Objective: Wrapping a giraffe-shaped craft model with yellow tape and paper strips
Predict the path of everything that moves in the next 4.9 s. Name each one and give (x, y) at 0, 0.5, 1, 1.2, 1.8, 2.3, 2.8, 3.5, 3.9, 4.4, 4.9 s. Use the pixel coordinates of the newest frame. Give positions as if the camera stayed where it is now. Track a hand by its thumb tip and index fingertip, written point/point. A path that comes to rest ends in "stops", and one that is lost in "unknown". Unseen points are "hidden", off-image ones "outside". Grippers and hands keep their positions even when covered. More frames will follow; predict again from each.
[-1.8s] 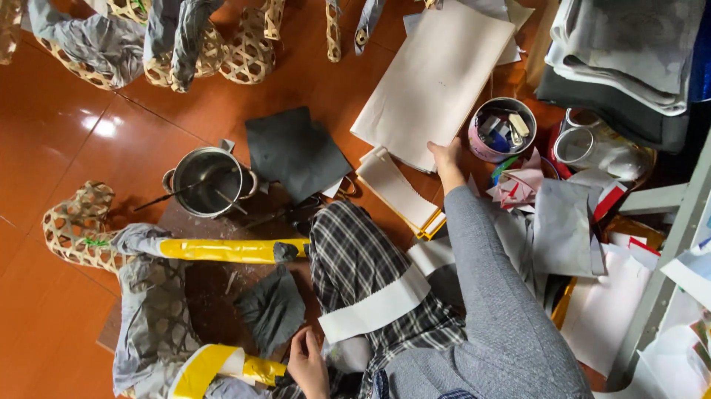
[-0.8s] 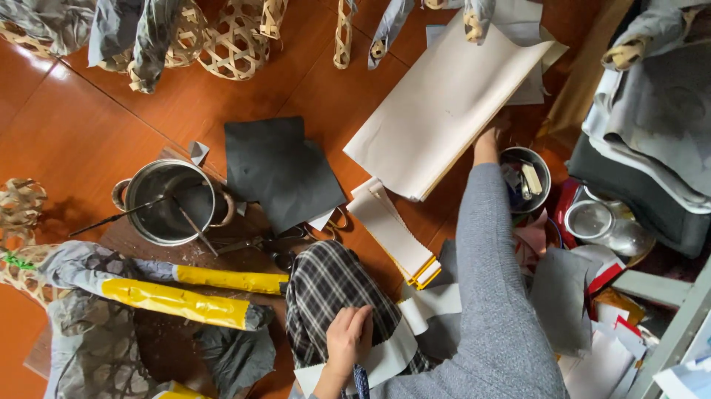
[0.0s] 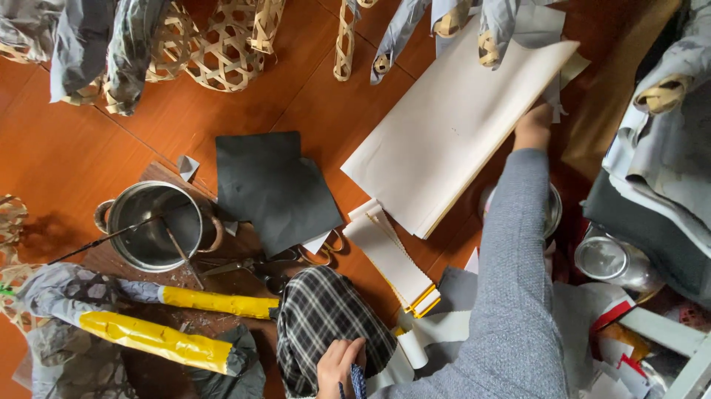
booklet of printed pages: (539, 31) (539, 31) (580, 47) (585, 54) outside outside outside outside outside outside (413, 320)
left hand: (364, 345)/(364, 340) (373, 353)/(372, 347) (371, 364)/(374, 355) (365, 372)/(367, 363) outside outside outside outside outside outside outside
right hand: (530, 104)/(539, 100) (560, 107)/(571, 103) (588, 86)/(591, 75) (605, 77)/(611, 74) outside outside outside outside outside outside (471, 360)/(462, 364)

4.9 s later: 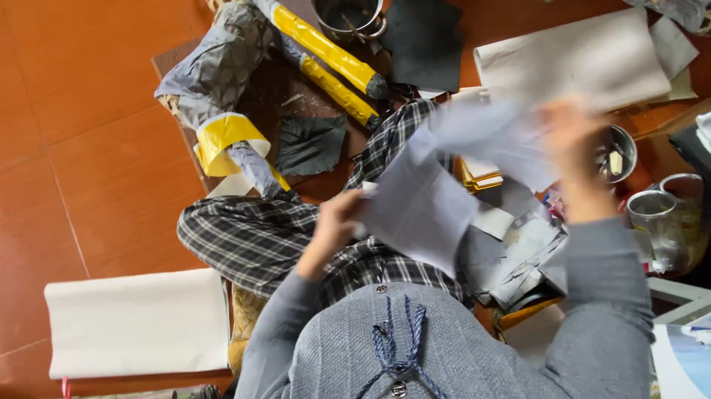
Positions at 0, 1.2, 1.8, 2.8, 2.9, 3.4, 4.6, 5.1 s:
booklet of printed pages: (494, 139) (569, 79) (576, 77) stops
printed paper sheet: (417, 211) (496, 129) (353, 154) (424, 157) (427, 157) (415, 163) (396, 165) (502, 96)
torn printed half page: hidden hidden hidden hidden hidden hidden (485, 149) (542, 62)
left hand: (368, 205)/(375, 195) (341, 196)/(347, 183) (406, 140)/(403, 136) (406, 142)/(411, 107) (413, 150)/(418, 117) (421, 151)/(420, 127) (417, 154)/(416, 127) (363, 163)/(366, 152)
right hand: (560, 119)/(551, 120) (530, 109)/(524, 111) (418, 135)/(420, 140) (473, 111)/(475, 117) (473, 116)/(474, 123) (472, 139)/(472, 150) (487, 166)/(487, 165) (528, 109)/(531, 110)

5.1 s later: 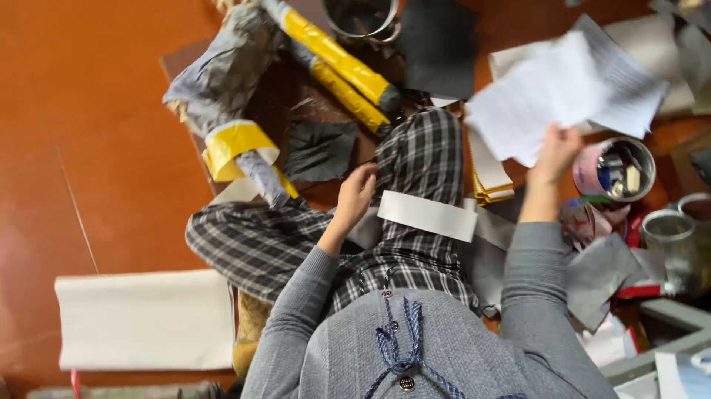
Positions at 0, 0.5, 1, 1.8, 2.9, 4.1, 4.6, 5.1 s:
printed paper sheet: (522, 111) (380, 164) (339, 192) (320, 150) (332, 192) (247, 209) (240, 205) (248, 184)
torn printed half page: (567, 78) (522, 79) stops
crumpled black paper piece: (320, 151) (320, 151) (320, 151) (317, 178) (361, 232) (274, 208) (262, 198) (276, 187)
paper-wrapped woven bamboo giraffe model: (228, 64) (228, 64) (228, 64) (228, 64) (228, 64) (228, 64) (232, 82) (233, 88)
left hand: (375, 176)/(379, 165) (339, 212)/(347, 197) (324, 208)/(315, 189) (316, 169)/(314, 186) (309, 199)/(305, 193) (251, 217)/(276, 198) (265, 193)/(266, 193) (249, 172)/(247, 174)
right hand: (549, 126)/(552, 127) (410, 165)/(413, 167) (355, 194)/(352, 177) (333, 139)/(320, 123) (333, 182)/(328, 164) (275, 201)/(273, 200) (258, 186)/(260, 168) (252, 175)/(258, 156)

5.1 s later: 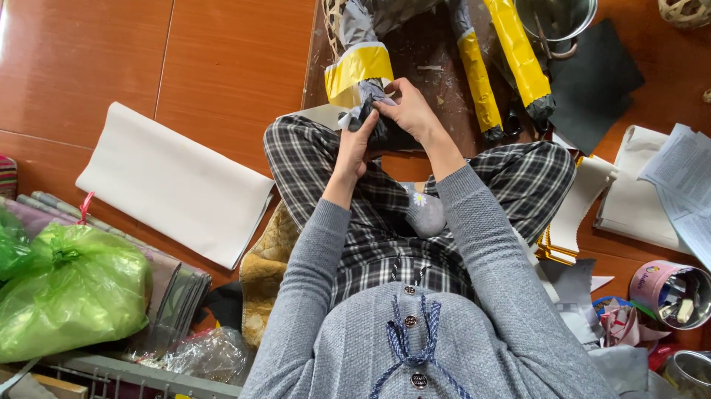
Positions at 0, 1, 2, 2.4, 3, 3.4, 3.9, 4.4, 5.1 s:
printed paper sheet: (361, 113) (390, 111) (367, 117) (366, 117) hidden hidden hidden hidden hidden
crumpled black paper piece: (383, 131) (399, 138) (387, 132) (379, 137) (371, 146) (367, 144) (374, 137) stops
paper-wrapped woven bamboo giraffe model: (383, 13) (383, 19) (386, 23) (387, 23) (377, 30) (375, 30) (381, 21) (390, 15) (384, 22)
left hand: (378, 102)/(362, 103) (394, 109)/(362, 95) (393, 109)/(364, 101) (391, 106)/(365, 100) (386, 117)/(387, 110) (379, 115)/(377, 119) (388, 115)/(383, 117) (389, 114)/(379, 107) (385, 117)/(374, 108)
right hand: (369, 107)/(383, 93) (423, 96)/(413, 89) (390, 128)/(399, 115) (384, 117)/(381, 114) (365, 120)/(379, 79) (362, 117)/(383, 76) (411, 110)/(412, 99) (386, 124)/(402, 115) (354, 155)/(393, 105)

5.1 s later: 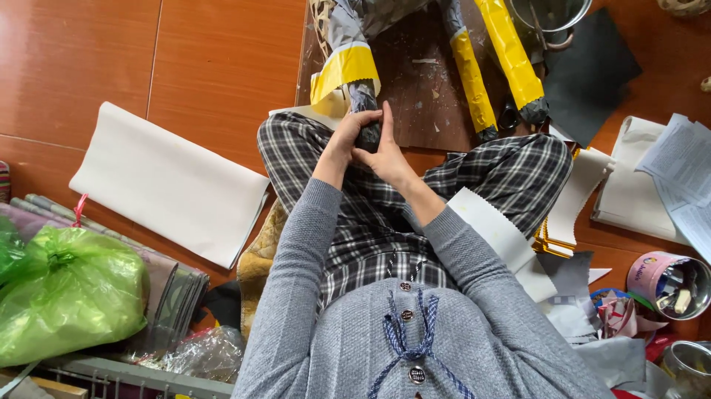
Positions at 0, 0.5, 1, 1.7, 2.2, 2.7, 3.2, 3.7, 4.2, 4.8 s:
yellow tape strip with white backing: (344, 69) (344, 69) (344, 69) (396, 72) (371, 66) (380, 108) (378, 114) (386, 112) (397, 109) (406, 109)
paper-wrapped woven bamboo giraffe model: (378, 13) (379, 14) outside outside outside outside (379, 10) (379, 10) (379, 10) (386, 2)
left hand: (381, 110)/(369, 101) (384, 112)/(374, 104) (381, 108)/(370, 100) (377, 101)/(362, 95) (376, 97)/(358, 87) (363, 96)/(363, 96) (304, 108)/(338, 119) (343, 114)/(338, 108) (364, 120)/(354, 115) (379, 125)/(365, 115)
right hand: (350, 149)/(388, 98) (354, 152)/(387, 89) (372, 69)/(356, 82) (470, 73)/(459, 80) (376, 67)/(385, 67) (393, 108)/(399, 110) (405, 123)/(414, 111) (407, 117)/(414, 105) (406, 113)/(408, 112) (357, 114)/(369, 116)

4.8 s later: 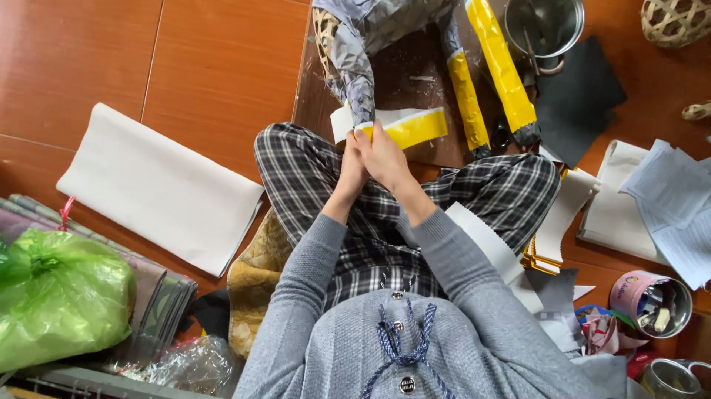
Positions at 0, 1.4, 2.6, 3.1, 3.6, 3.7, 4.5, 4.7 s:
yellow tape strip with white backing: (405, 127) (409, 104) (360, 116) (341, 124) (419, 82) (403, 94) (359, 121) (347, 121)
paper-wrapped woven bamboo giraffe model: (389, 22) (391, 8) (388, 8) (387, 7) outside outside outside (377, 1)
left hand: (378, 139)/(364, 129) (433, 118)/(451, 75) (387, 128)/(372, 113) (322, 106)/(274, 87) (407, 110)/(392, 74) (378, 113)/(347, 84) (374, 110)/(345, 86) (316, 77)/(284, 59)
right hand: (356, 129)/(367, 130) (375, 125)/(389, 115) (347, 112)/(360, 111) (349, 106)/(357, 107) (383, 100)/(382, 99) (395, 97)/(386, 101) (344, 85)/(342, 95) (346, 91)/(359, 88)

